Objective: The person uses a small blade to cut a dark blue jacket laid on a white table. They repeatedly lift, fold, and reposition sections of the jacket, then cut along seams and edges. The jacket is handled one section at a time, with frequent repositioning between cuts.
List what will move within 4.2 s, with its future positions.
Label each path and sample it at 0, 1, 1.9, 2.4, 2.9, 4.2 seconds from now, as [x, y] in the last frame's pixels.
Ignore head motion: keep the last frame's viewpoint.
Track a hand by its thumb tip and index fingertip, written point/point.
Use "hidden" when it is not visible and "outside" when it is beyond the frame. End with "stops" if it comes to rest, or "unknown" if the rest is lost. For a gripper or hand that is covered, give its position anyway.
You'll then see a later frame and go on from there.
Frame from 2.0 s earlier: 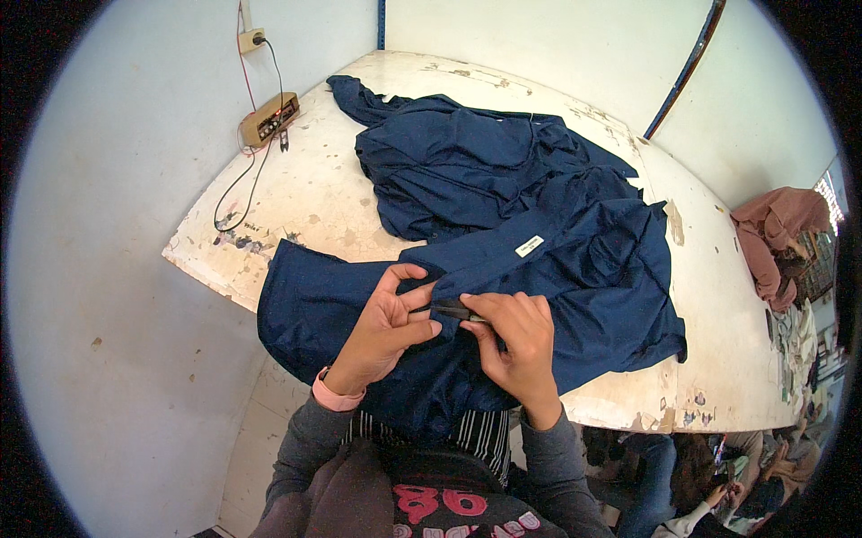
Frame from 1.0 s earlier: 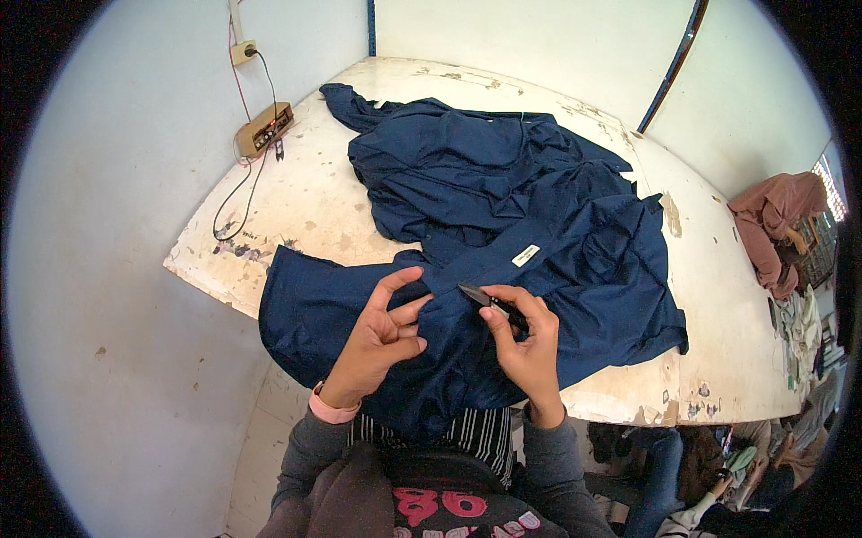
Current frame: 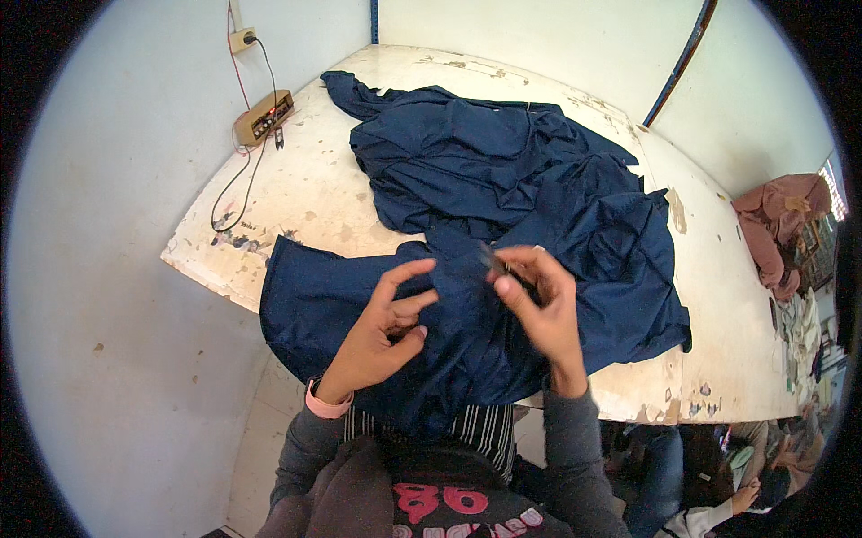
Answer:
small black thread snips: [501, 269] [567, 358] [619, 350] [680, 174] [442, 341] hidden
dark blue jacket with white label: [498, 309] [501, 297] [492, 293] [534, 273] [523, 293] [488, 254]
left hand: [421, 335]/[424, 266] [213, 269]/[221, 245] [226, 263]/[229, 248] [317, 294]/[322, 275] [381, 337]/[358, 296] [245, 279]/[289, 243]
right hand: [487, 287]/[492, 254] [571, 355]/[569, 346] [613, 345]/[618, 337] [674, 175]/[682, 160] [416, 348]/[423, 308] [712, 127]/[722, 123]

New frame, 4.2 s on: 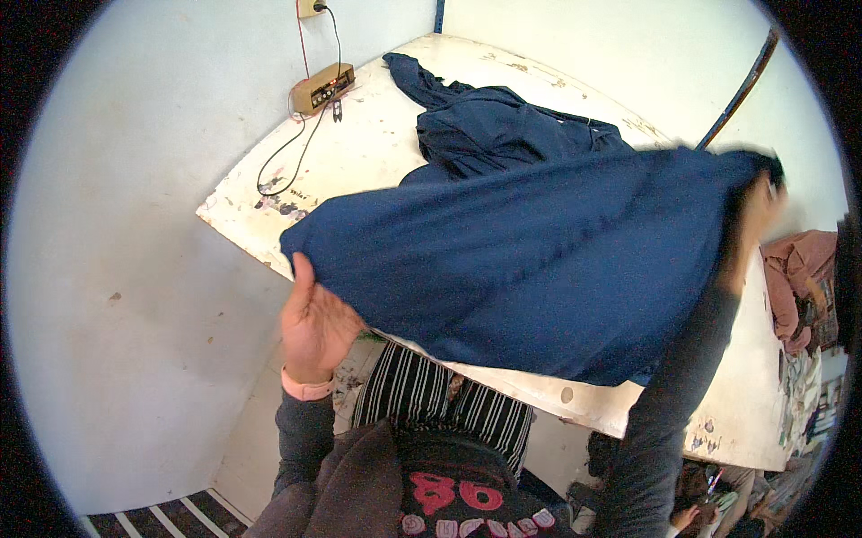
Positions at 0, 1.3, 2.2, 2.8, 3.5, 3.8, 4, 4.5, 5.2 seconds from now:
small black thread snips: hidden [509, 350] [631, 406] [565, 402] [571, 368] hidden hidden hidden hidden
dark blue jacket with white label: [539, 262] [528, 253] [505, 272] [505, 279] [476, 265] [467, 317] [479, 345] [479, 369] hidden
left hand: [289, 256]/[343, 224] [301, 236]/[305, 232] [350, 248]/[351, 217] [302, 227]/[311, 219] [308, 249]/[302, 233] [262, 337]/[292, 308] [366, 306]/[354, 255] [466, 463]/[501, 452] [434, 300]/[442, 270]
right hand: [747, 170]/[757, 167] [505, 350]/[505, 337] [614, 387]/[621, 378] [564, 406]/[563, 388] [557, 357]/[564, 336] [589, 436]/[586, 421] [586, 383]/[608, 344] [517, 436]/[543, 391] [525, 515]/[528, 513]

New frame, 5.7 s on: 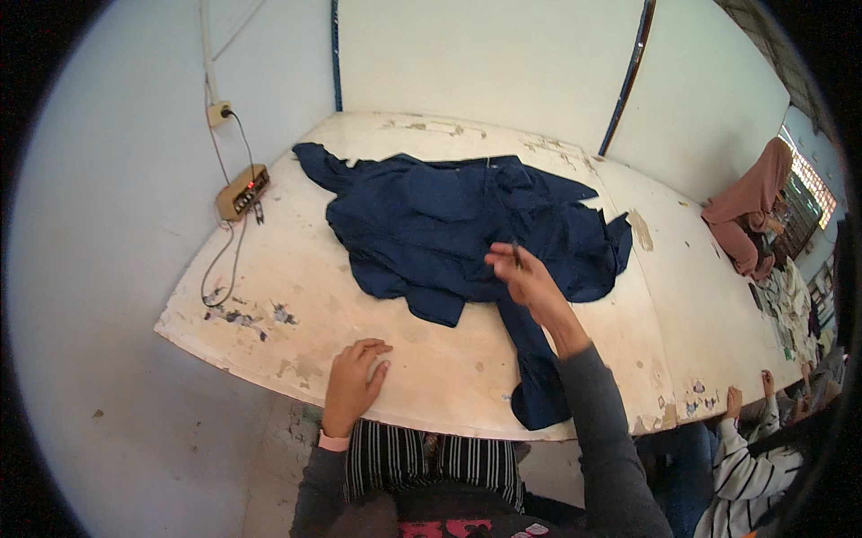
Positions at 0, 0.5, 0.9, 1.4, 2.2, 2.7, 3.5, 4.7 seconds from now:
small black thread snips: [517, 257] [390, 165] [443, 228] [432, 291] [533, 357] [555, 283] [480, 312] hidden
dark blue jacket with white tags: [451, 226] [405, 228] [356, 307] [361, 313] [474, 318] [485, 314] [518, 305] [504, 77]
left hand: [384, 366]/[386, 349] [381, 366]/[378, 351] [388, 382]/[371, 353] [399, 388]/[368, 340] [382, 380]/[361, 321] [384, 366]/[373, 340] [445, 383]/[432, 363] outside
right hand: [497, 268]/[492, 261] [378, 189]/[374, 185] [401, 246]/[395, 233] [428, 299]/[415, 283] [511, 365]/[520, 345] [540, 278]/[543, 280] [487, 324]/[475, 298] unknown

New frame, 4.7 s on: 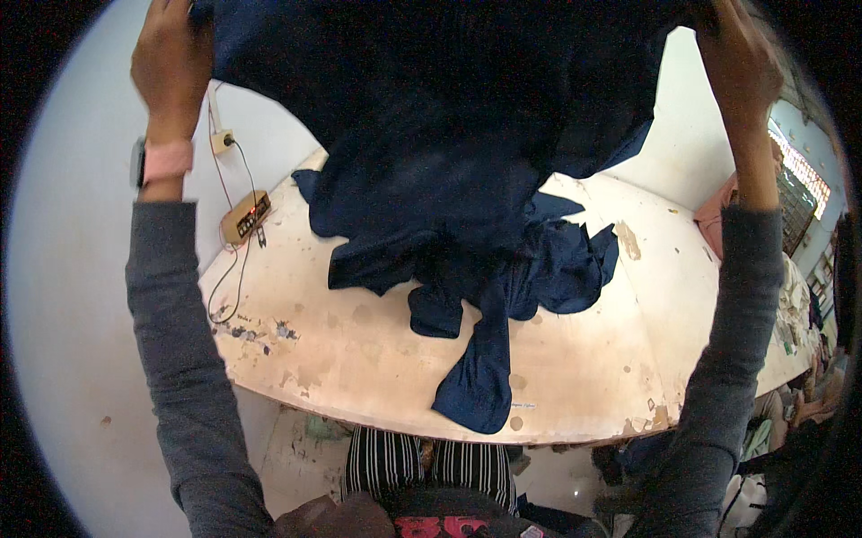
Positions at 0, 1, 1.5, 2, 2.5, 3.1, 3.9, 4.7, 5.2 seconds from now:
small black thread snips: hidden [536, 457] [452, 416] [447, 409] [394, 404] [395, 368] [386, 358] [425, 279] [406, 258]
dark blue jacket with white tags: [451, 114] [394, 339] [393, 328] [376, 334] [369, 335] [369, 332] [364, 327] [374, 326] [382, 322]
left hand: [214, 6]/outside [235, 385]/[243, 365] [378, 396]/[345, 355] [388, 416]/[358, 386] [391, 415]/[369, 399] [392, 415]/[370, 399] [391, 414]/[369, 398] stops

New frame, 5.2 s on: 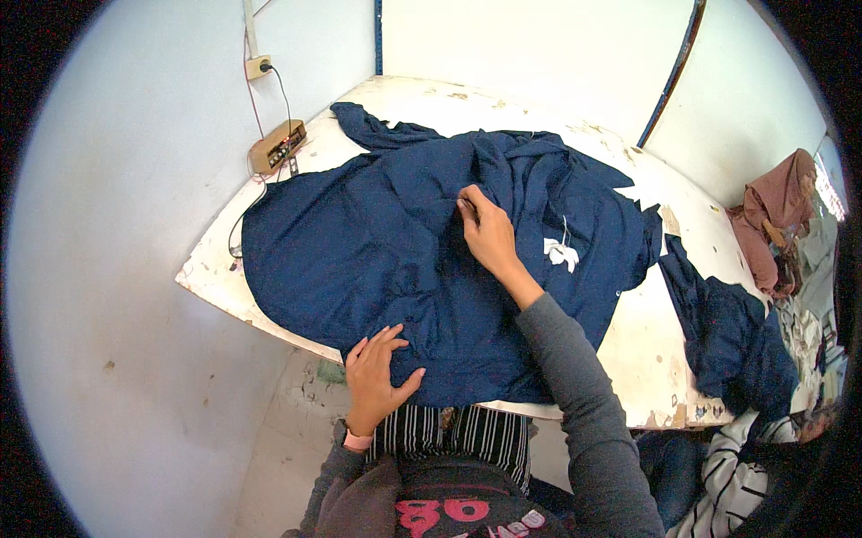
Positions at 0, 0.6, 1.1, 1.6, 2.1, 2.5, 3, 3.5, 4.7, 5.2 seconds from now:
small black thread snips: [466, 204] [465, 245] [463, 287] [541, 333] [523, 357] [513, 376] [510, 392] [528, 389] [540, 381] [598, 325]
dark blue jacket with white tags: [431, 269] [405, 278] [389, 275] [407, 273] [409, 275] [410, 276] [404, 285] [405, 291] [414, 287] [421, 284]
left hand: [420, 368]/[403, 344] [419, 377]/[388, 345] [376, 356]/[349, 325] [432, 329]/[445, 321] [451, 356]/[452, 342] [450, 388]/[461, 383] [476, 423]/[469, 409] [440, 396]/[446, 392] [467, 393]/[446, 345] [259, 325]/[233, 300]
right hand: [461, 209]/[463, 203] [407, 266]/[416, 250] [434, 297]/[421, 286] [508, 335]/[498, 331] [499, 352]/[495, 333] [498, 381]/[511, 361] [484, 395]/[499, 371] [507, 385]/[521, 368] [493, 380]/[499, 366] [576, 304]/[591, 280]

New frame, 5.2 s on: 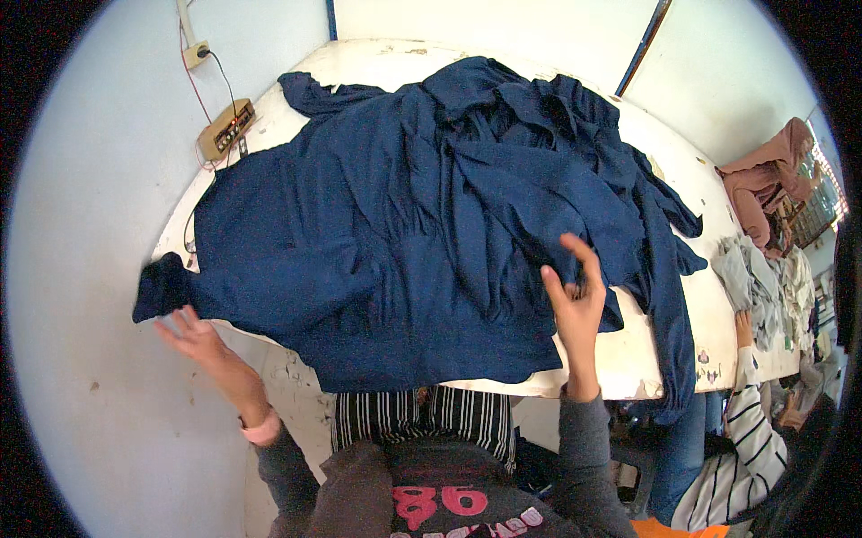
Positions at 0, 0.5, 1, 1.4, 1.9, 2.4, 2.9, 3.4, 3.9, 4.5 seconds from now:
small black thread snips: [575, 289] hidden hidden hidden hidden hidden hidden [510, 115] [474, 209] [427, 329]
dark blue jacket with white tags: [370, 256] [364, 227] [364, 227] [364, 227] [364, 227] [351, 219] [372, 227] [360, 218] [363, 240] [368, 245]
dark blue long-sleeved jacket: [552, 188] [596, 176] [597, 195] [598, 167] [596, 162] [646, 206] stops
left hand: [209, 323]/[183, 300] [255, 299]/[256, 277] [250, 295]/[248, 274] [256, 291]/[254, 269] [248, 302]/[246, 280] [250, 300]/[248, 278] [250, 298]/[248, 276] [277, 293]/[253, 260] [392, 339]/[385, 308] [404, 346]/[395, 315]
right hand: [549, 266]/[565, 238] [685, 199]/[688, 188] [509, 193]/[512, 172] [596, 168]/[588, 140] [601, 154]/[604, 155] [583, 131]/[588, 127] [544, 197]/[553, 182] [471, 115]/[458, 122] [435, 262]/[441, 257] [427, 340]/[433, 323]

